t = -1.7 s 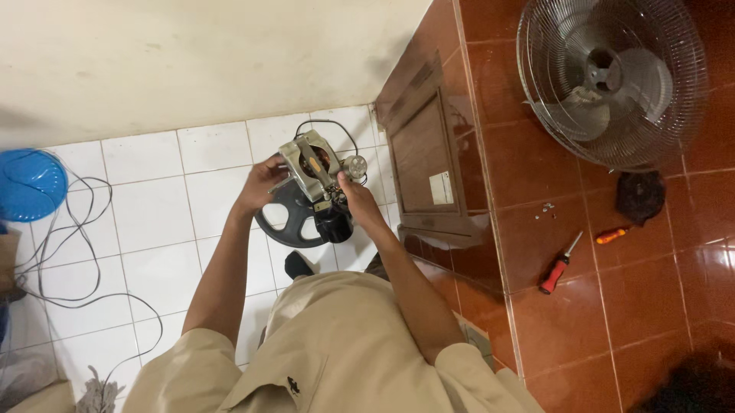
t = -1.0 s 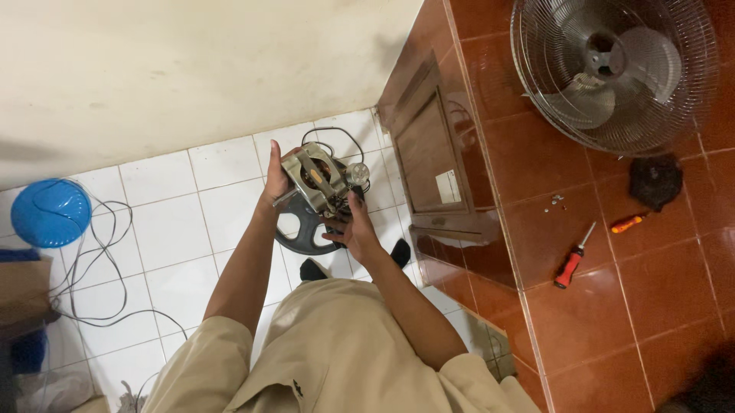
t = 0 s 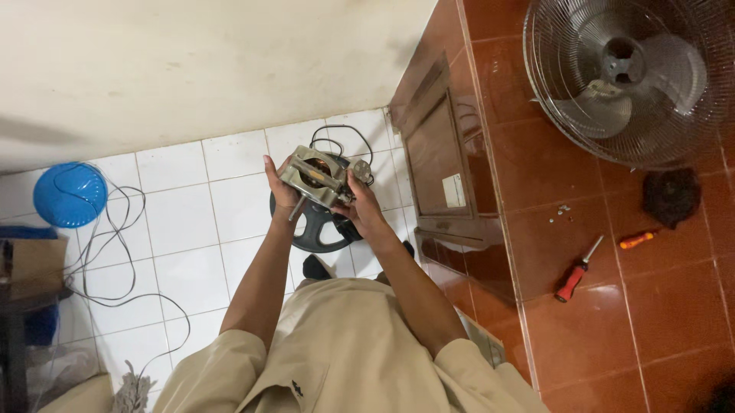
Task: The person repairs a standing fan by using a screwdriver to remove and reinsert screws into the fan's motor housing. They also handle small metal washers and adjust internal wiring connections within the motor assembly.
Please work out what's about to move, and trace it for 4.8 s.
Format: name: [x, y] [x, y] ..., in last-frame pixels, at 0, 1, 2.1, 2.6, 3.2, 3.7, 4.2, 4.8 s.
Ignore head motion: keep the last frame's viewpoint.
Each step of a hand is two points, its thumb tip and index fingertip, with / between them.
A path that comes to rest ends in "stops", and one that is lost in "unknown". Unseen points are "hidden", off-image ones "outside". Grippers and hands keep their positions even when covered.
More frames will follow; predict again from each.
standing fan with exposed metal motor: [316, 177] [279, 198] [338, 182] [340, 171] stops
red and black handled screwdriver: [577, 272] [577, 272] [577, 272] [577, 272] [577, 272] outside outside [683, 300]
left hand: [263, 159]/[305, 151] [225, 214]/[257, 184] [290, 200]/[316, 192] [411, 213]/[416, 217] [555, 256]/[556, 258] [619, 283]/[611, 281] [605, 276]/[597, 275] [555, 245]/[551, 243]
right hand: [352, 173]/[338, 175] [307, 174]/[301, 181] [392, 186]/[395, 185] [415, 215]/[411, 211] [563, 267]/[555, 260] [649, 303]/[654, 303] [634, 291]/[649, 288] [587, 278]/[588, 263]

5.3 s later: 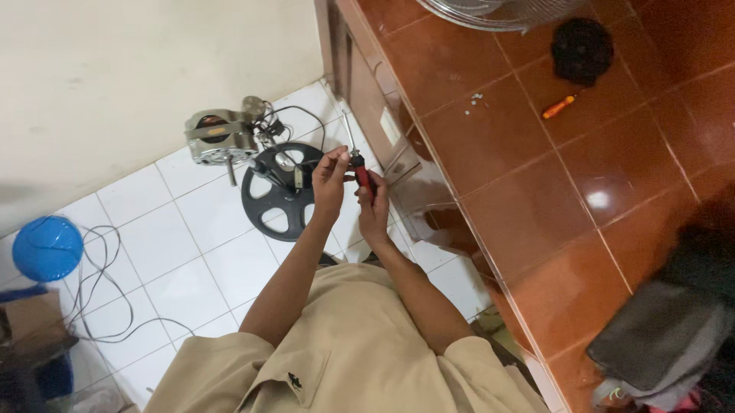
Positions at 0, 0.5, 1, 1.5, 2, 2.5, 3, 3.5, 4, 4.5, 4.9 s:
standing fan with exposed metal motor: [220, 137] [220, 137] [220, 137] [220, 137] [235, 165] [236, 161] [269, 151] [291, 155] [298, 156] [279, 150] [255, 151]
red and black handled screwdriver: [358, 165] [300, 182] [303, 185] [307, 200] [307, 220] [300, 211] [318, 202] [325, 204] [326, 202] [316, 207] [312, 221]
left hand: [344, 157]/[347, 150] [274, 173]/[277, 168] [247, 171]/[250, 168] [233, 139]/[230, 135] [190, 137]/[195, 141] [179, 136]/[208, 131] [223, 98]/[268, 121] [274, 107]/[297, 130] [291, 118]/[300, 138] [290, 117]/[295, 137] [281, 122]/[280, 137]
right hand: [363, 188]/[367, 173] [277, 203]/[286, 181] [279, 197]/[281, 194] [301, 204]/[302, 201] [309, 211]/[314, 210] [301, 204]/[306, 202] [303, 205]/[308, 199] [305, 205]/[310, 192] [305, 200]/[310, 185] [301, 195]/[311, 185] [306, 204]/[313, 192]

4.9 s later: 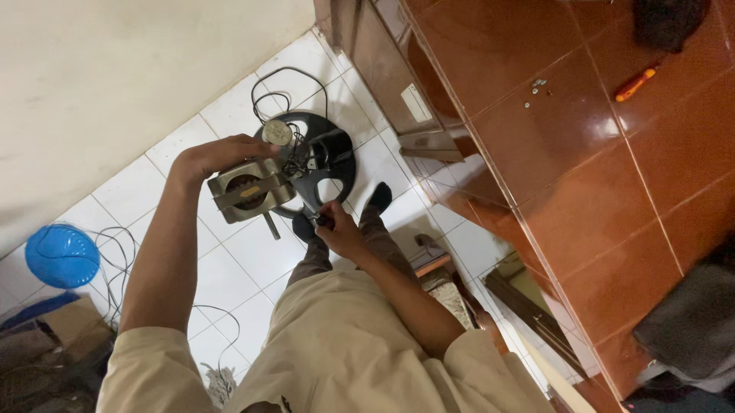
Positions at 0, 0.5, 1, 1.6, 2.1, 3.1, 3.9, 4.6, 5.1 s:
standing fan with exposed metal motor: [250, 189] [211, 179] [211, 179] [211, 179] [193, 200] [216, 171] [217, 150] [213, 142] [212, 139]
red and black handled screwdriver: [320, 219] [305, 223] [279, 209] [273, 228] [273, 243] [269, 233] [257, 226] [254, 206] [243, 204]
left hand: [276, 150]/[276, 160] [194, 209]/[205, 205] [284, 219]/[285, 211] [281, 239]/[279, 228] [281, 255]/[278, 245] [273, 251]/[272, 238] [260, 244]/[259, 240] [256, 223]/[256, 218] [238, 214]/[244, 217]
right hand: [316, 227]/[321, 211] [296, 226]/[304, 211] [272, 199]/[280, 193] [274, 149]/[274, 148] [258, 154]/[230, 156] [266, 184]/[266, 158] [269, 155]/[264, 139] [266, 147]/[262, 135] [267, 144]/[263, 109]

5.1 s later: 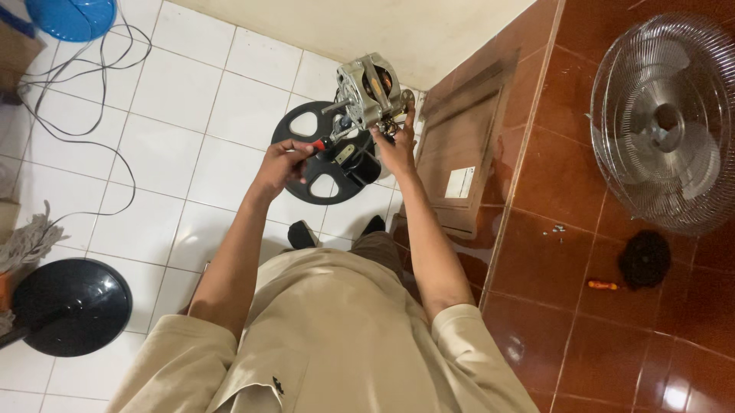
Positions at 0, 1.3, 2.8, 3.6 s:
standing fan with exposed metal motor: [371, 92] [366, 92] [361, 97] [356, 94]
left hand: [311, 147]/[309, 153] [312, 145]/[302, 154] [324, 152]/[323, 173] [337, 154]/[327, 169]
right hand: [374, 129]/[396, 108] [366, 135]/[374, 118] [365, 131]/[374, 113] [366, 123]/[374, 109]

